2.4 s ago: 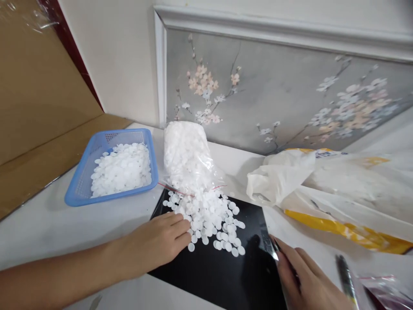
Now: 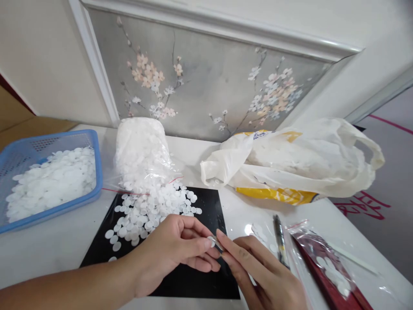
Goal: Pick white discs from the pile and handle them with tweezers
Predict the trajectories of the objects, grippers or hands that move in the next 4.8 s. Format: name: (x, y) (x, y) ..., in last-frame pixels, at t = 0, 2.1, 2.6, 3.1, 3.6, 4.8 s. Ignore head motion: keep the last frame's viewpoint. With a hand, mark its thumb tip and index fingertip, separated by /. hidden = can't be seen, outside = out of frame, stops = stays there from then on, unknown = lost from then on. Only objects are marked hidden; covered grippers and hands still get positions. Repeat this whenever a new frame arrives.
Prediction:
metal tweezers: (225, 252) (207, 264) (161, 260) (169, 259) (184, 248) (177, 259)
white plastic disc: hidden (97, 284) (101, 278) (104, 271) (108, 264) (112, 252)
left hand: (218, 240)/(214, 243) (88, 290)/(96, 283) (132, 247)/(131, 252) (126, 238)/(125, 251) (134, 230)/(146, 242) (127, 219)/(140, 231)
right hand: (231, 257)/(216, 232) (191, 252)/(189, 257) (161, 244)/(151, 255) (168, 248)/(156, 247) (165, 247)/(161, 254) (170, 257)/(162, 258)

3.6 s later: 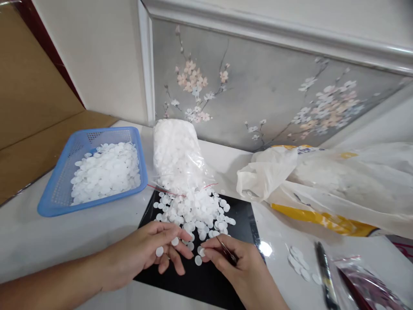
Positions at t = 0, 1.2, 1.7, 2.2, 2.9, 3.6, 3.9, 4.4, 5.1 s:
metal tweezers: (228, 251) (214, 260) (213, 258) (212, 257) (204, 262) (313, 256) (317, 256) (312, 255) (288, 244)
white plastic disc: (159, 251) (164, 241) (168, 252) (161, 249) (166, 261) hidden hidden hidden hidden
white plastic disc: (175, 241) hidden hidden (166, 244) hidden hidden hidden hidden hidden
white plastic disc: (202, 251) hidden hidden (174, 239) (175, 250) (268, 233) (273, 243) (272, 247) (259, 230)
left hand: (183, 225)/(189, 237) (177, 212)/(186, 227) (179, 215)/(193, 233) (170, 206)/(187, 230) (181, 221)/(199, 247) (282, 245)/(278, 249) (282, 244)/(276, 259) (282, 251)/(275, 255) (270, 231)/(263, 232)
right hand: (207, 246)/(203, 252) (205, 257)/(199, 255) (196, 252)/(186, 251) (195, 242)/(184, 244) (184, 253)/(178, 260) (271, 236)/(272, 247) (278, 244)/(278, 257) (279, 243)/(281, 262) (292, 253)/(285, 215)

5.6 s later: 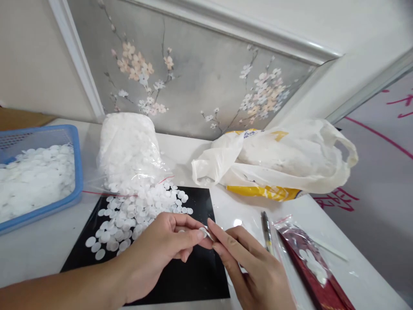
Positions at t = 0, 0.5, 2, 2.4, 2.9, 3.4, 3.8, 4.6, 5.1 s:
metal tweezers: (216, 240) (216, 242) (177, 248) (189, 267) (203, 254) (189, 279) (198, 263) (205, 260) (209, 253)
left hand: (208, 227)/(209, 236) (206, 233)/(211, 241) (122, 257)/(144, 236) (130, 259)/(145, 255) (144, 270)/(140, 277) unknown
right hand: (221, 245)/(208, 221) (221, 247)/(207, 223) (179, 246)/(165, 241) (188, 267)/(168, 260) (194, 245)/(192, 256) (177, 270)/(166, 273) (189, 258)/(186, 268) (184, 257)/(188, 264) (191, 258)/(195, 268)

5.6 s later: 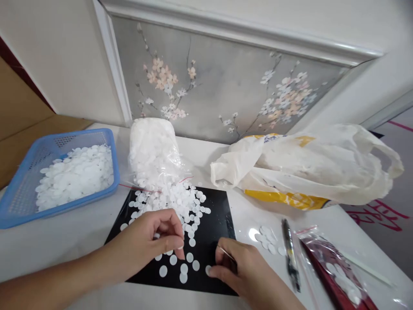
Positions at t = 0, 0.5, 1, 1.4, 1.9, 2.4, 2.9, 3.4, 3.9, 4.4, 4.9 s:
metal tweezers: (228, 257) (257, 220) (242, 239) (238, 239) (239, 240) (239, 240) (240, 242) (265, 242) (267, 229) (268, 233) (263, 226)
white plastic disc: (181, 245) (234, 226) (226, 226) (227, 230) (228, 231) (228, 231) (228, 232) (227, 234) (211, 208) hidden hidden
white plastic disc: (208, 270) (212, 266) (212, 266) (212, 266) (212, 266) (212, 266) (212, 266) (212, 266) (212, 266) (211, 266) (227, 234)
left hand: (185, 237)/(181, 241) (245, 228)/(237, 224) (233, 227)/(233, 230) (235, 236)/(232, 237) (237, 237)/(234, 239) (236, 236)/(235, 238) (237, 239)/(236, 240) (235, 237)/(236, 234) (214, 209)/(216, 216) (208, 273)/(209, 269) (236, 236)/(229, 239)
right hand: (215, 262)/(220, 269) (257, 223)/(240, 207) (243, 240)/(232, 219) (241, 242)/(229, 221) (241, 243)/(229, 222) (243, 245)/(232, 223) (242, 244)/(232, 224) (256, 231)/(240, 212) (258, 220)/(253, 223) (251, 221)/(251, 229) (259, 227)/(247, 202)

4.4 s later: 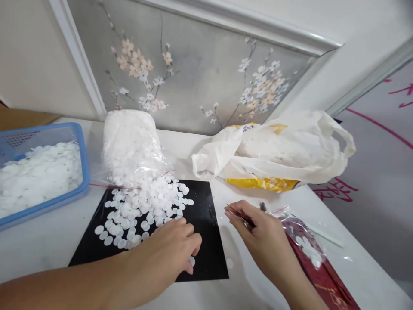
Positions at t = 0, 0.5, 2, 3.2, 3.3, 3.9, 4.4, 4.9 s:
metal tweezers: (244, 220) (237, 215) (217, 236) (245, 224) (242, 224) (198, 265) (190, 253) (180, 239)
white plastic disc: (192, 261) (203, 227) (201, 228) hidden hidden hidden hidden hidden
left hand: (189, 267)/(190, 263) (212, 229)/(205, 232) (212, 230)/(211, 236) (146, 269)/(144, 270) (143, 274)/(143, 275) (154, 272)/(161, 277) (145, 261)/(145, 273) (137, 249)/(140, 261)
right hand: (229, 211)/(229, 218) (233, 216)/(223, 193) (220, 238)/(204, 219) (229, 216)/(237, 229) (226, 216)/(235, 229) (188, 262)/(181, 273) (186, 248)/(176, 253) (182, 230)/(177, 238)

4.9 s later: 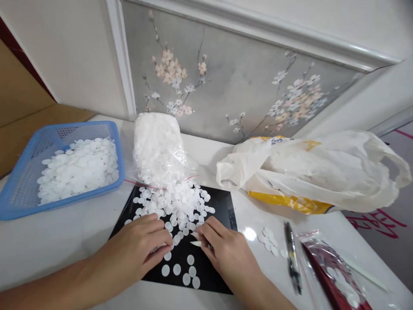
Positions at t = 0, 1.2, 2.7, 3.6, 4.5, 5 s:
metal tweezers: (203, 241) (284, 239) (270, 238) (276, 243) (212, 249) (182, 252)
white plastic disc: hidden (257, 225) (257, 228) (255, 233) hidden hidden
left hand: (165, 243)/(167, 256) (267, 224)/(261, 228) (269, 232)/(261, 235) (267, 235)/(262, 239) (164, 205)/(168, 207) (150, 253)/(153, 263)
right hand: (206, 233)/(199, 239) (281, 238)/(269, 214) (276, 243)/(262, 221) (277, 244)/(260, 224) unknown

